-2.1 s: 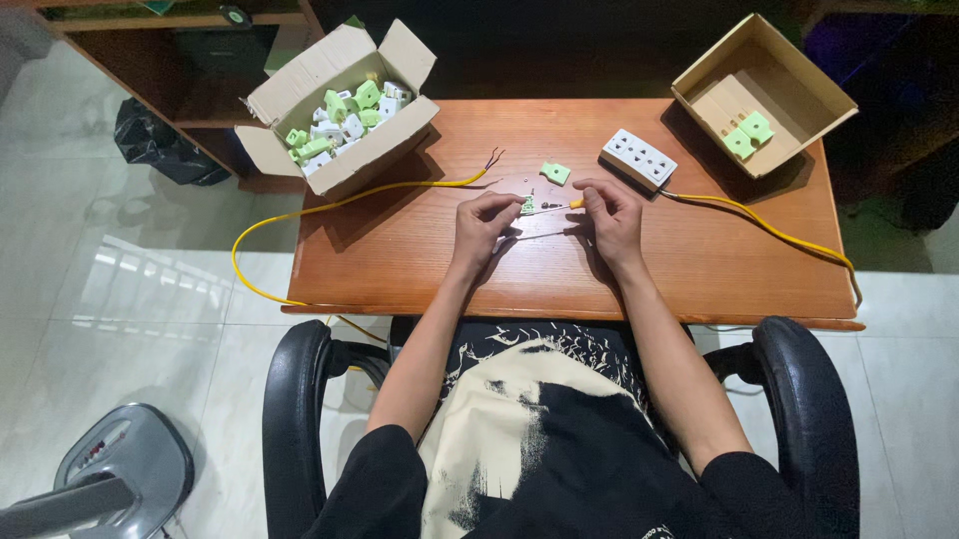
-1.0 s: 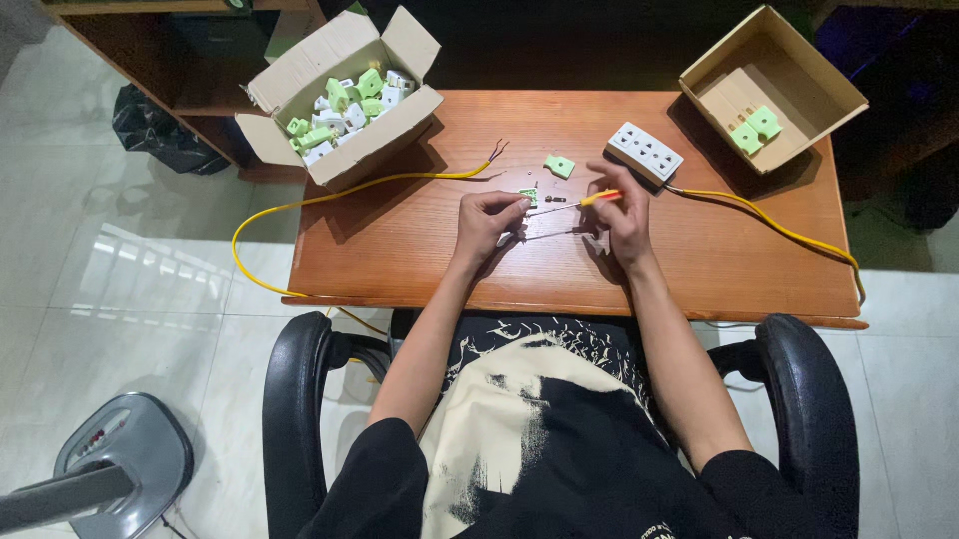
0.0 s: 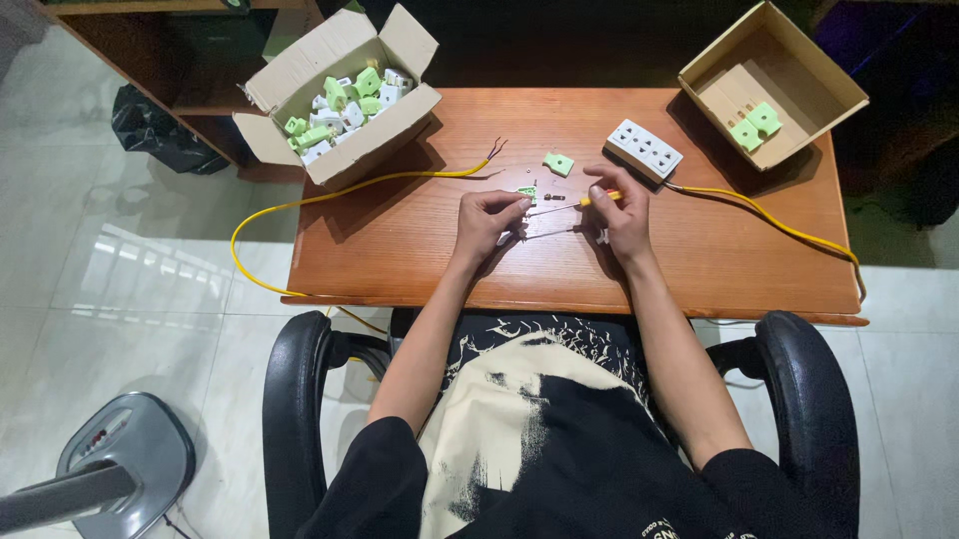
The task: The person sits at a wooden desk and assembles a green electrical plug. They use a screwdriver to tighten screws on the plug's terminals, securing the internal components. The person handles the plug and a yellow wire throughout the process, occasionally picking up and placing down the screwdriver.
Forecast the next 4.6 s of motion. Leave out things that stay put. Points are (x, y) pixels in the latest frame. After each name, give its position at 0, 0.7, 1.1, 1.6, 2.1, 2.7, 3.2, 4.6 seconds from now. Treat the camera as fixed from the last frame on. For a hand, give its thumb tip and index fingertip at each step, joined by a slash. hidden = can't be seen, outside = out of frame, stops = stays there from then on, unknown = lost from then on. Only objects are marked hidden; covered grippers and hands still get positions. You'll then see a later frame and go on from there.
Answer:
yellow-handled screwdriver: (581, 202) (605, 185) (605, 187) (609, 187) (601, 190) (592, 193) (594, 192) (584, 195)
metal plug pin: (526, 213) (524, 172) (526, 178) (526, 178) (526, 178) hidden hidden hidden
metal plug pin: (553, 198) (553, 198) (553, 198) (558, 201) (548, 200) (536, 198) stops
left hand: (532, 205)/(530, 195) (524, 169)/(524, 162) (517, 180)/(517, 174) (550, 199)/(551, 201) (545, 199)/(543, 198) (535, 196)/(542, 183) (533, 194)/(537, 183) (535, 201)/(533, 185)
right hand: (594, 184)/(589, 166) (634, 168)/(627, 156) (632, 168)/(625, 157) (637, 168)/(629, 157) (627, 170)/(621, 161) (613, 172)/(605, 166) (616, 170)/(607, 168) (596, 180)/(596, 158)

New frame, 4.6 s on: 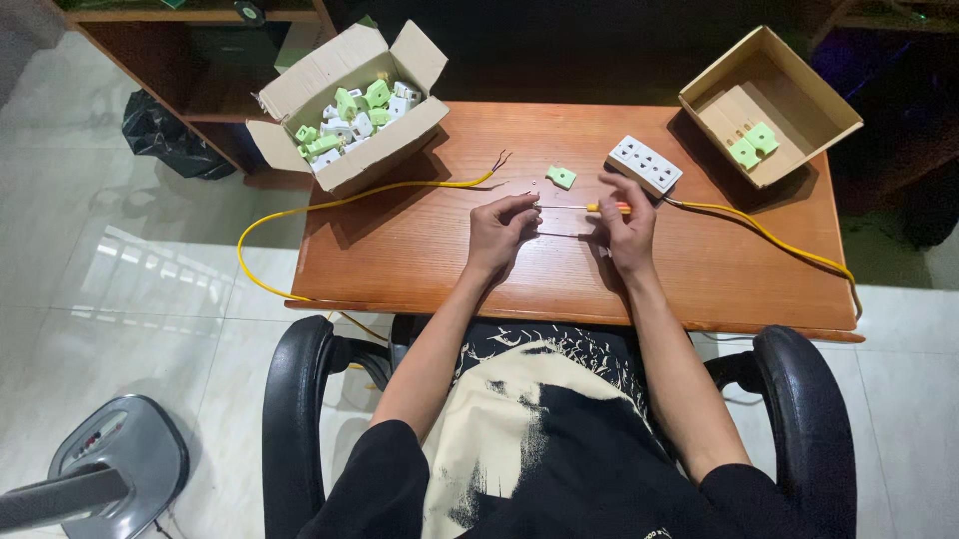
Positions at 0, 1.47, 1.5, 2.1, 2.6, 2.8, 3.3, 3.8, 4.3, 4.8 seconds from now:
yellow-handled screwdriver: (587, 207) (588, 209) (588, 206) (589, 205) (589, 206) (588, 205) (590, 205) (551, 201) (549, 202) (557, 205)
metal plug pin: (536, 205) (536, 204) (536, 204) (536, 204) (536, 204) (535, 204) (532, 200) (533, 204) (536, 211) (557, 208)
left hand: (538, 212)/(537, 196) (538, 211)/(536, 194) (538, 211)/(535, 194) (537, 212)/(536, 195) (538, 212)/(536, 195) (537, 212)/(536, 195) (533, 206)/(529, 189) (539, 212)/(533, 197) (543, 222)/(538, 203) (485, 170)/(469, 147)
right hand: (600, 192)/(600, 171) (604, 203)/(598, 177) (599, 209)/(599, 174) (598, 216)/(600, 173) (610, 192)/(594, 182) (598, 207)/(600, 176) (591, 208)/(589, 199) (548, 218)/(550, 203) (541, 213)/(538, 211) (557, 209)/(555, 210)

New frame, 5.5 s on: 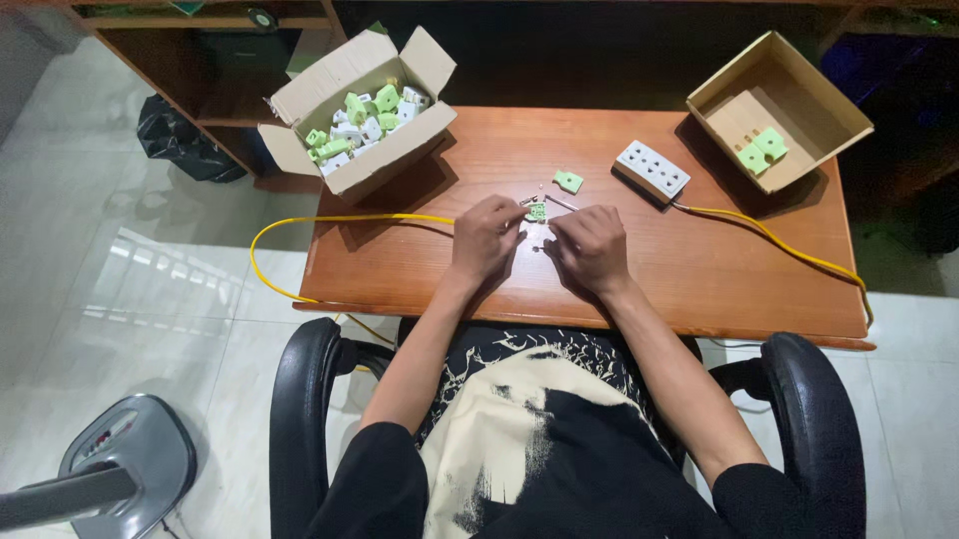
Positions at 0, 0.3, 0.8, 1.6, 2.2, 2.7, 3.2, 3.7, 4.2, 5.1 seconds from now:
yellow-handled screwdriver: (574, 210) (577, 211) (576, 211) (576, 210) (567, 206) (590, 206) (572, 223) (564, 224) (544, 230) (546, 217)
metal plug pin: (547, 223) (542, 229) (542, 230) (542, 236) stops
left hand: (521, 220)/(529, 213) (526, 238)/(532, 227) (529, 238)/(534, 231) (540, 239)/(541, 232) (537, 241)/(536, 232) stops
right hand: (555, 225)/(552, 224) (556, 235)/(553, 233) (556, 234)/(553, 232) (552, 235)/(550, 233) (568, 221)/(564, 209) (593, 210)/(593, 204) (574, 211)/(578, 222) (576, 210)/(578, 225) (532, 218)/(551, 211) (534, 226)/(563, 208)

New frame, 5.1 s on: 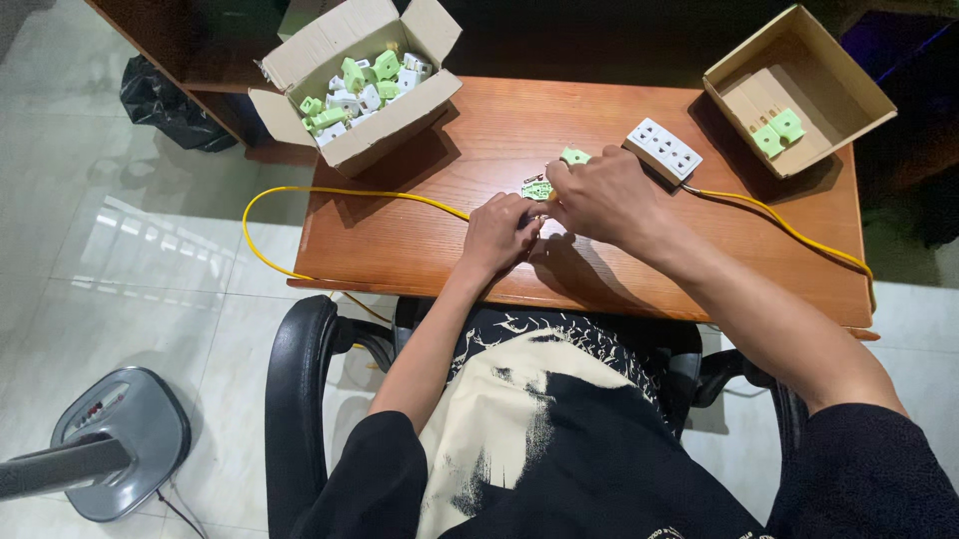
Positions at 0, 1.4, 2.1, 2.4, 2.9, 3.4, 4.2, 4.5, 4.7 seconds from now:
yellow-handled screwdriver: (553, 196) hidden hidden hidden hidden hidden hidden (585, 156) (591, 174)
left hand: (538, 224)/(536, 216) (543, 224)/(541, 217) (546, 224)/(542, 223) (546, 222)/(546, 221) (546, 222)/(546, 224) (547, 224)/(543, 226) (552, 223)/(545, 220) (542, 235)/(545, 196) (530, 236)/(538, 192)
right hand: (540, 205)/(571, 187) (537, 209)/(543, 193) (536, 212)/(552, 187) (541, 213)/(558, 192) (545, 208)/(559, 189) (542, 207)/(554, 190) (543, 201)/(558, 189) (581, 163)/(586, 148) (600, 173)/(605, 171)

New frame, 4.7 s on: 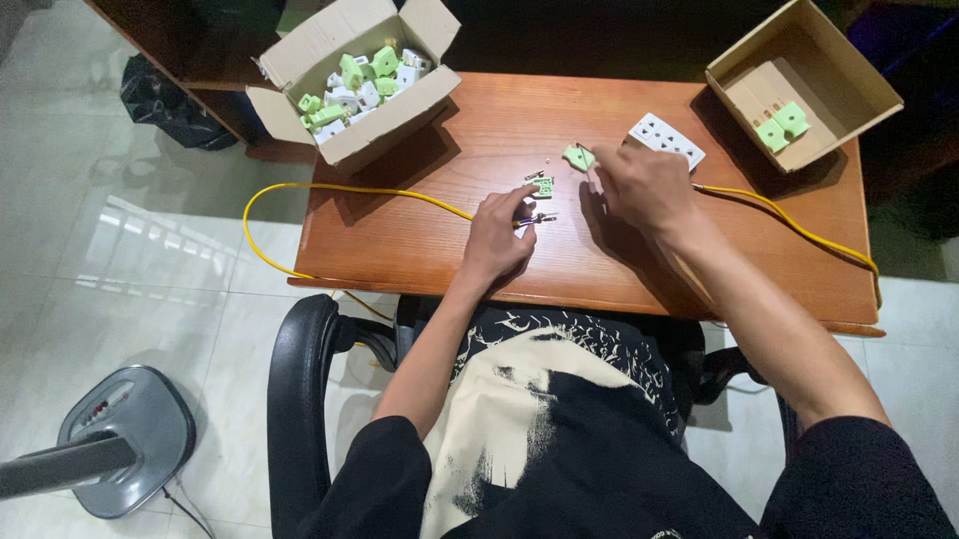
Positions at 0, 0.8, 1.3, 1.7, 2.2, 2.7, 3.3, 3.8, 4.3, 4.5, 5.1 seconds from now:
metal plug pin: (533, 175) (533, 175) (533, 175) (533, 175) (533, 175) (534, 177) (535, 168) (539, 217) (540, 221) (540, 221) (545, 228)
metal plug pin: (544, 219) (541, 216) (537, 213) (537, 201) (501, 170) (498, 169) (501, 172) (507, 172) (512, 174) (511, 173) (522, 186)
left hand: (530, 233)/(538, 189) (537, 216)/(537, 199) (526, 202)/(517, 186) (532, 204)/(537, 199) (510, 195)/(511, 185) (509, 195)/(508, 184) (510, 196)/(508, 184) (512, 199)/(513, 188) (515, 201)/(518, 192) (514, 199)/(517, 190) (524, 212)/(527, 205)
right hand: (600, 169)/(606, 167) (546, 222)/(545, 217) (543, 217)/(541, 213) (545, 201)/(541, 197) (544, 171)/(540, 170) (545, 173)/(539, 176) (543, 171)/(542, 166) (549, 220)/(549, 211) (550, 235)/(553, 229) (552, 219)/(542, 217) (561, 224)/(560, 222)

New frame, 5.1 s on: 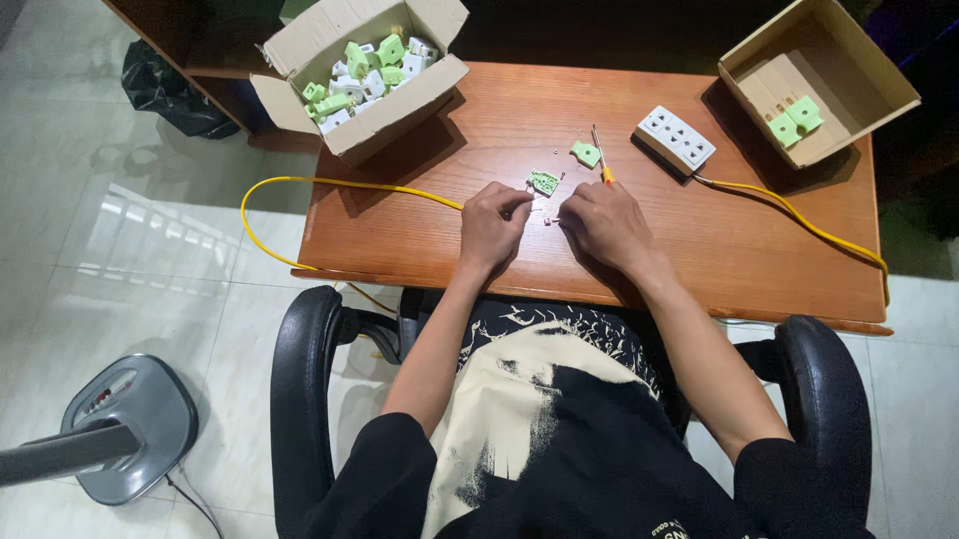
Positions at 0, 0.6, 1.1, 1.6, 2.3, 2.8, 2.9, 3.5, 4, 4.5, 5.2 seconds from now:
yellow-handled screwdriver: (604, 166) (604, 166) (604, 166) (604, 166) (618, 158) (564, 188) (561, 189) (557, 204) stops
left hand: (531, 205)/(534, 198) (546, 222)/(543, 213) stops
right hand: (568, 217)/(567, 216) (567, 215)/(565, 210) (566, 214)/(565, 209) (567, 215)/(566, 207) (635, 159)/(635, 146) (565, 181)/(576, 178) (559, 183)/(574, 181) (555, 199)/(573, 173) (557, 194)/(580, 173) (555, 200)/(568, 177) (552, 196)/(575, 169)

